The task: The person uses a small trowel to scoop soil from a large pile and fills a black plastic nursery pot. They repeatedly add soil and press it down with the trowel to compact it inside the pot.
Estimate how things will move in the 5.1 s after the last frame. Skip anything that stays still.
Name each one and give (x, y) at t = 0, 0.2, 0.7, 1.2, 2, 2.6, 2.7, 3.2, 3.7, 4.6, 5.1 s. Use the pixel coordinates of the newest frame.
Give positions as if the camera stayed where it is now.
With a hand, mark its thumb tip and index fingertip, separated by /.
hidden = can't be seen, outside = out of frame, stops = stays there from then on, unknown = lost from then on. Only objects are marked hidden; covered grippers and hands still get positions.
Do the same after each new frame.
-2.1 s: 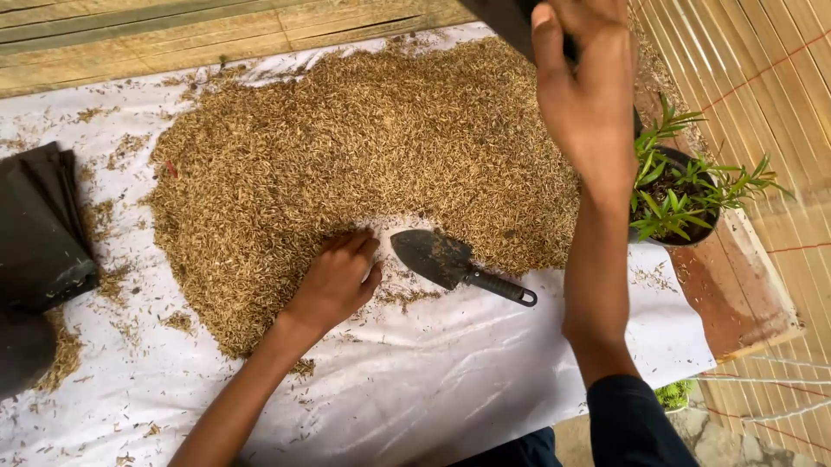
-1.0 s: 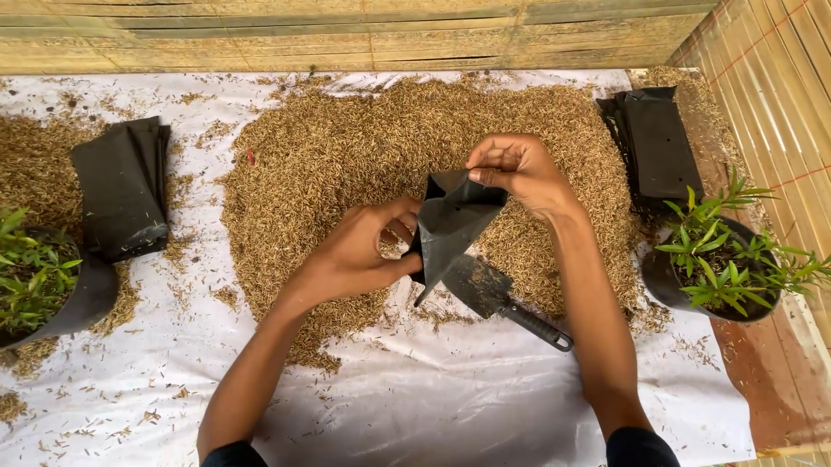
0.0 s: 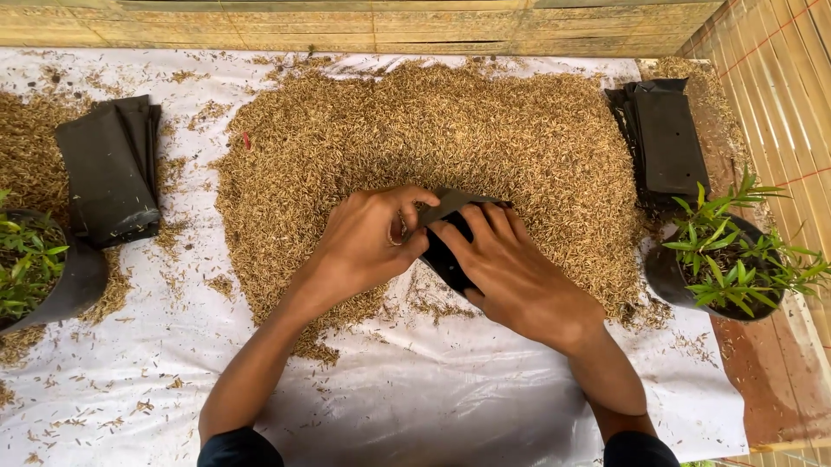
black plastic nursery bag: (454, 243) (454, 243) (449, 207) (413, 166) (433, 192) (463, 266) (465, 246) (448, 216) (440, 210) (451, 192) (455, 192)
small black garden trowel: (504, 295) (504, 295) (504, 295) (495, 286) (393, 205) (451, 202) (459, 187) (539, 163) (518, 193) (616, 183) (567, 177)
left hand: (410, 238)/(434, 202) (410, 227)/(435, 195) (419, 242)/(433, 162) (372, 197)/(380, 143) (393, 225)/(422, 189) (429, 249)/(452, 231) (430, 245)/(452, 223) (409, 209)/(425, 173) (421, 212)/(416, 158) (414, 219)/(423, 172) (419, 217)/(428, 170)
right hand: (458, 284)/(427, 229) (454, 299)/(433, 234) (449, 260)/(434, 191) (530, 328)/(544, 329) (412, 253)/(424, 255) (477, 217)/(460, 212) (496, 204)/(483, 204) (580, 186)/(573, 180) (589, 219)/(561, 190) (665, 209)/(659, 188) (601, 190)/(590, 175)

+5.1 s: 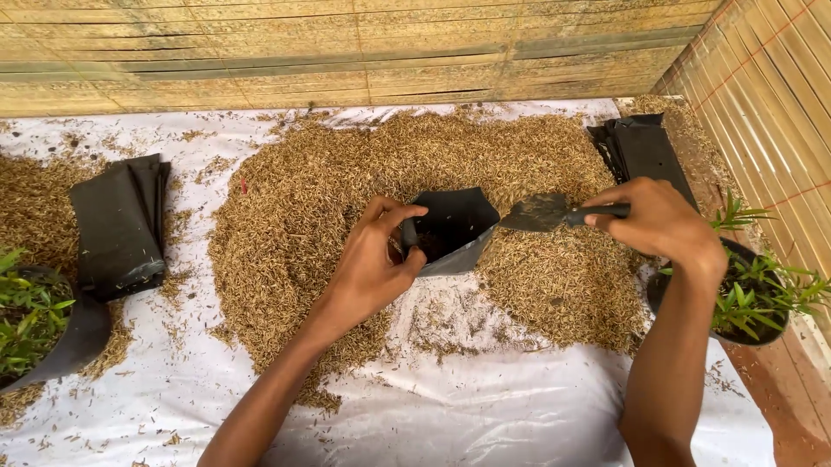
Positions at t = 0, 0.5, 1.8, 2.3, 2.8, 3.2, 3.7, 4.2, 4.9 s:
black plastic nursery bag: (451, 232) (452, 234) (449, 234) (447, 234) (447, 241) (440, 257) (434, 258) (428, 259) (419, 264)
small black garden trowel: (558, 213) (576, 201) (531, 189) (554, 196) (499, 243) (492, 262) (458, 264) (445, 270) (442, 265)
left hand: (416, 258)/(424, 213) (421, 264)/(425, 210) (435, 271)/(420, 205) (433, 269)/(418, 205) (428, 275)/(421, 206) (413, 302)/(419, 221) (392, 296)/(417, 223) (380, 293)/(409, 233) (381, 300)/(402, 222)
right hand: (592, 224)/(580, 210) (617, 214)/(601, 196) (570, 202)/(551, 185) (605, 213)/(591, 186) (537, 262)/(525, 233) (510, 282)/(512, 247) (468, 281)/(471, 248) (459, 289)/(453, 262) (452, 281)/(453, 251)

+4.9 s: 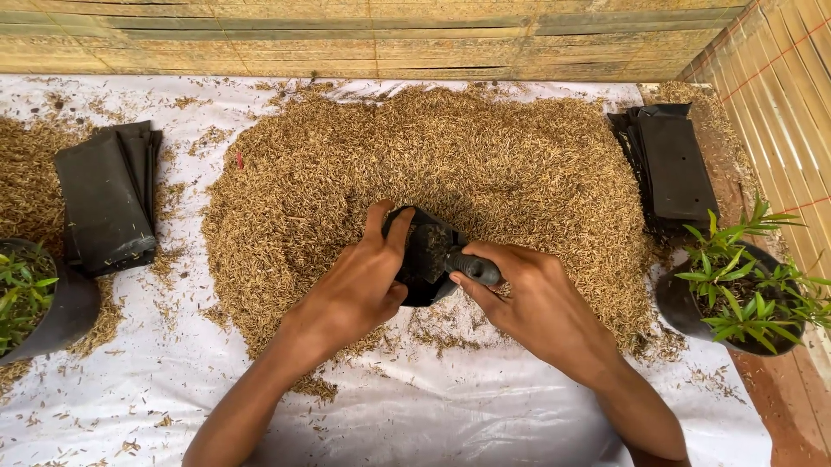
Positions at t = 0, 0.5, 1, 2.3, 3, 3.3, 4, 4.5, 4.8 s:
black plastic nursery bag: (426, 258) (430, 256) (426, 257) (430, 267) (443, 274) (455, 275) (468, 275) (482, 281) (453, 294)
small black garden trowel: (451, 261) (456, 257) (451, 253) (456, 272) (478, 266) (477, 264) (510, 271) (512, 264) (498, 273)
left hand: (383, 295)/(410, 212) (392, 279)/(407, 201) (378, 302)/(379, 253) (400, 305)/(395, 296) (425, 320)/(427, 320) (445, 336)/(441, 322) (424, 272)/(409, 253) (442, 294)/(457, 256) (428, 307)/(404, 241)
right hand: (461, 279)/(463, 246) (469, 281)/(472, 245) (469, 275)/(468, 238) (470, 299)/(468, 264) (490, 277)/(501, 247) (504, 268)/(496, 244) (518, 284)/(530, 271) (529, 275)/(533, 251) (512, 284)/(527, 257)

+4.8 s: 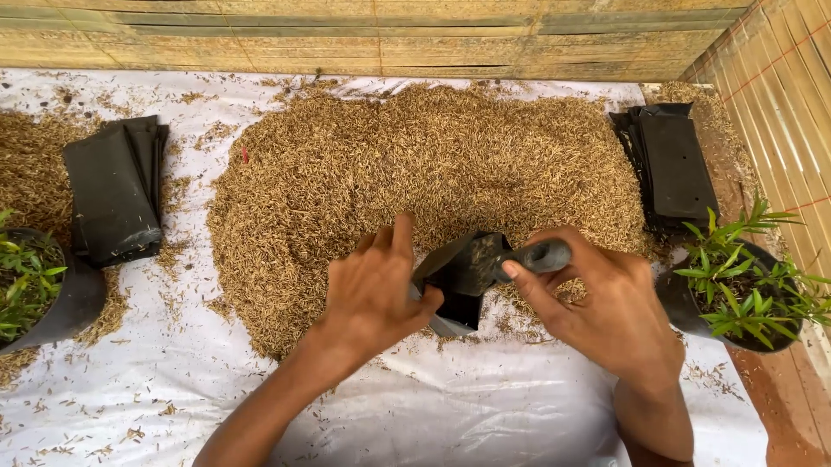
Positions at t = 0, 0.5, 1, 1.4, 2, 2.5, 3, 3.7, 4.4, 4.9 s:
small black garden trowel: (499, 263) (482, 280) (472, 293) (473, 270) (478, 265) (479, 261) (481, 268) (470, 276) (470, 279) (524, 263)
left hand: (430, 299)/(407, 234) (393, 296)/(413, 253) (409, 299)/(421, 249) (421, 264)/(417, 232) (388, 297)/(391, 269) (390, 289)/(395, 278) (387, 295)/(392, 286) (389, 293)/(397, 282) stops
right hand: (512, 274)/(527, 248) (480, 302)/(485, 275) (472, 318)/(479, 284) (480, 289)/(476, 266) (483, 283)/(485, 255) (483, 282)/(483, 253) (489, 287)/(486, 266) (471, 294)/(473, 267) (472, 297)/(472, 266) (580, 279)/(576, 249)

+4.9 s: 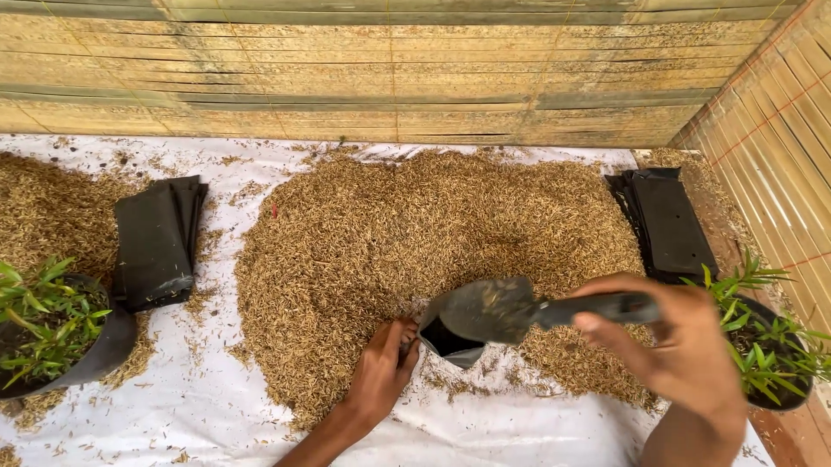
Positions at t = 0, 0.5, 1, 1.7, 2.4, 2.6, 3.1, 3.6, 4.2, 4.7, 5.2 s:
black plastic nursery bag: (452, 335) (468, 322) (468, 322) (471, 322) (478, 321) (474, 322) (467, 334) (469, 328) (461, 323) (456, 319) (464, 323)
small black garden trowel: (532, 311) (583, 259) (500, 262) (493, 257) (518, 242) (543, 237) (553, 286) (525, 297) (487, 310) (485, 323) (478, 318)
left hand: (406, 346)/(412, 329) (419, 354)/(417, 344) (418, 358)/(422, 342) (422, 364)/(421, 345) (461, 337)/(435, 313) (450, 312)/(435, 326) (441, 290)/(436, 310) (437, 309)/(432, 325) (430, 292)/(430, 296) (426, 275)/(428, 278) (426, 296)/(427, 279)
right hand: (584, 327)/(578, 299) (631, 249)/(623, 250) (535, 241)/(532, 245) (530, 248)/(516, 241) (577, 234)/(556, 218) (605, 232)/(587, 219) (621, 284)/(600, 266) (559, 311)/(567, 290) (508, 326)/(492, 302) (498, 336)/(494, 320) (501, 345)/(485, 314)

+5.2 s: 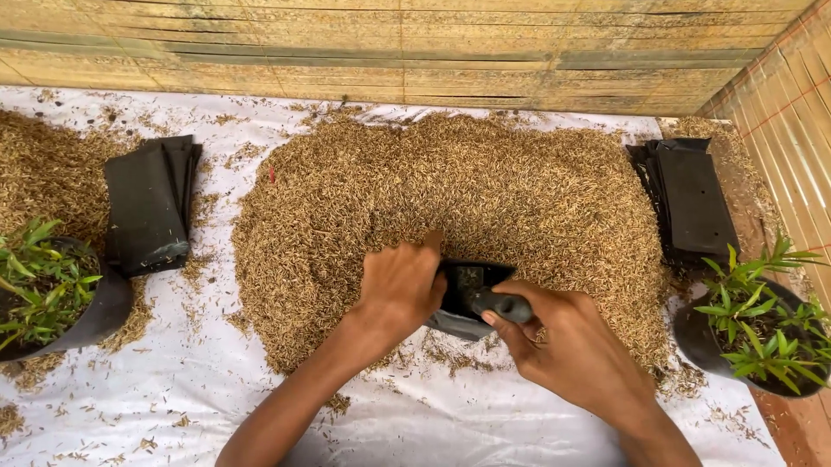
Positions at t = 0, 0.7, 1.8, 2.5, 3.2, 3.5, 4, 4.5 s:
black plastic nursery bag: (467, 300) (464, 295) (469, 294) (464, 294) (465, 288) (470, 292) (484, 281) (475, 285)
small black garden trowel: (483, 297) (488, 289) (505, 287) (492, 285) (483, 292) (487, 298) (513, 273) (521, 272)
left hand: (428, 271)/(429, 253) (417, 272)/(440, 235) (425, 285)/(437, 244) (430, 257)/(454, 243) (426, 287)/(458, 223) (416, 284)/(453, 224) (464, 299)/(478, 281) (440, 324)/(465, 321)
right hand: (506, 325)/(490, 293) (507, 301)/(496, 279) (514, 290)/(520, 281) (501, 300)/(498, 275) (488, 320)/(483, 280) (493, 327)/(491, 286) (515, 285)/(523, 266) (516, 275)/(519, 260)

